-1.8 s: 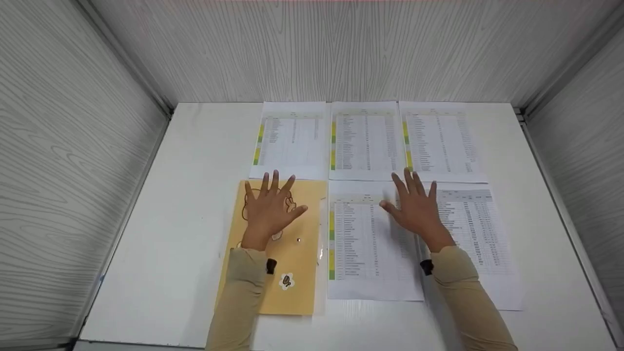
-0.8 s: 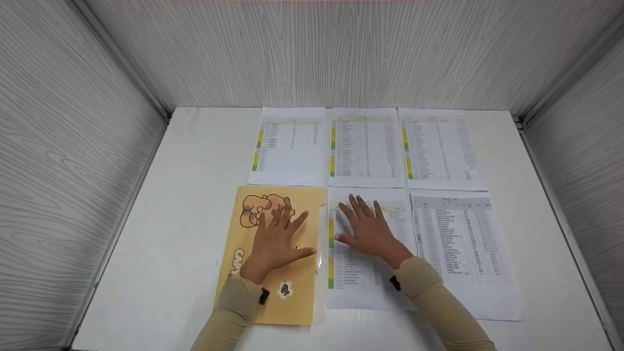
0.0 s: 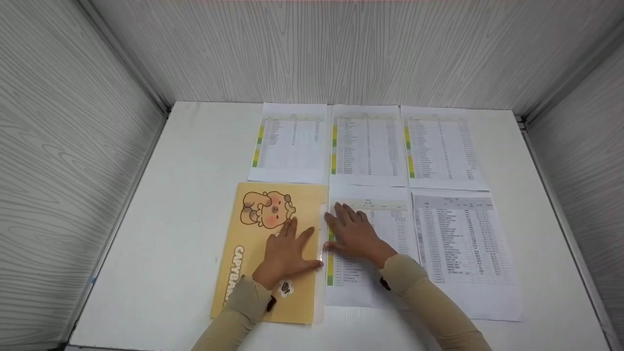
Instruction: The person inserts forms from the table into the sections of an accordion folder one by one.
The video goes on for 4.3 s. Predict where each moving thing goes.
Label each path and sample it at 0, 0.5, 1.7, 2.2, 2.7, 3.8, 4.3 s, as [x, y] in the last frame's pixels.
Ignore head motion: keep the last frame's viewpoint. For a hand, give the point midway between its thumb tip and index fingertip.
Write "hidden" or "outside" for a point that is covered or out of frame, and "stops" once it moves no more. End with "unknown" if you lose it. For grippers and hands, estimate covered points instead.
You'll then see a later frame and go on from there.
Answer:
left hand: [313, 240] [314, 241] [308, 233] [293, 230] [289, 232] [247, 217] [247, 216]

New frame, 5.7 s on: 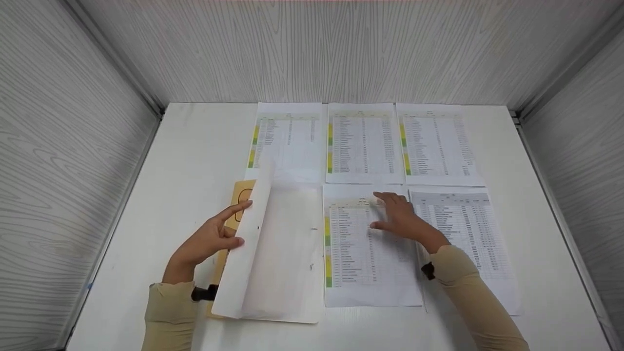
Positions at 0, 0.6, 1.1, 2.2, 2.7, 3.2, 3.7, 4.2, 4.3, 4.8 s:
form with yellow-green margin: [370, 243] [370, 243] [370, 243] [373, 242] [372, 244] [375, 242] [389, 236] [407, 219] [405, 216] [370, 192]
right hand: [368, 204] [387, 206] [387, 205] [388, 203] [390, 203] [389, 203] [403, 194] [413, 174] [411, 169] [393, 155]

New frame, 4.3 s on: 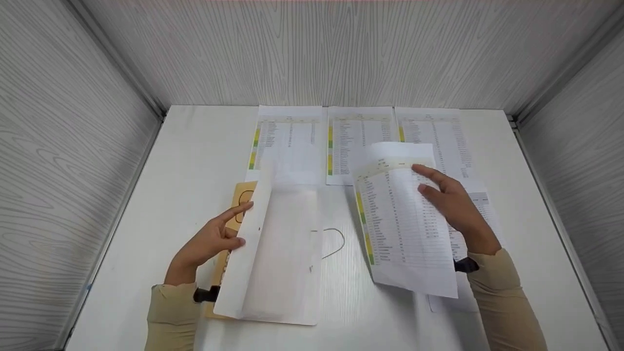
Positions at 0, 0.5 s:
form with yellow-green margin: [405, 216] [372, 192]
right hand: [410, 171] [393, 156]

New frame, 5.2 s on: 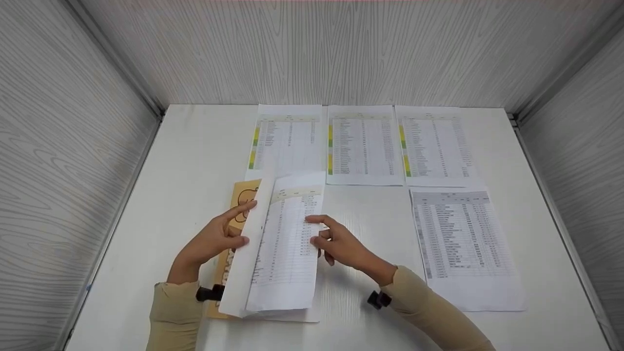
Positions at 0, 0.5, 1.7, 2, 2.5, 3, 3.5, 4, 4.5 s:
right hand: [303, 225] [307, 225] [292, 222] [294, 221] [285, 222] [289, 220] [284, 219] [291, 222] [298, 221]

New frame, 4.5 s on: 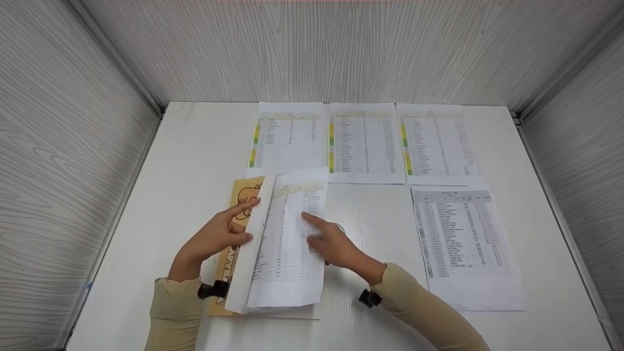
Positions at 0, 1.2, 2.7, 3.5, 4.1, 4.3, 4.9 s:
form with yellow-green margin: [284, 240] [272, 242] stops
right hand: [299, 219] [283, 224] [282, 222] [279, 224] [330, 215] [358, 210] [427, 198]

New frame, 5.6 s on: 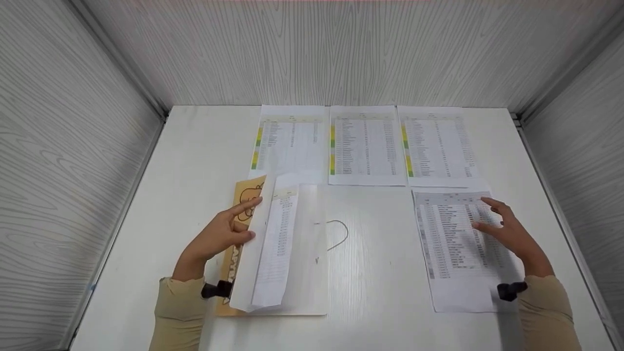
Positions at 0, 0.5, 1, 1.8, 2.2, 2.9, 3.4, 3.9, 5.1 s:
yellow capybara accordion folder: [274, 248] [275, 247] [275, 247] [274, 247] [274, 247] [275, 248] [274, 247] [299, 242] [298, 241]
form with gray header: [467, 248] [467, 248] [466, 247] [467, 252] [477, 243] [463, 201] [424, 198] [437, 192] [382, 215]
left hand: [255, 214] [255, 213] [255, 213] [255, 213] [256, 213] [255, 213] [254, 213] [280, 206] [279, 204]
right hand: [474, 206] [476, 215] [476, 220] [487, 223] [502, 215] [500, 183] [461, 177] [460, 177] [402, 190]

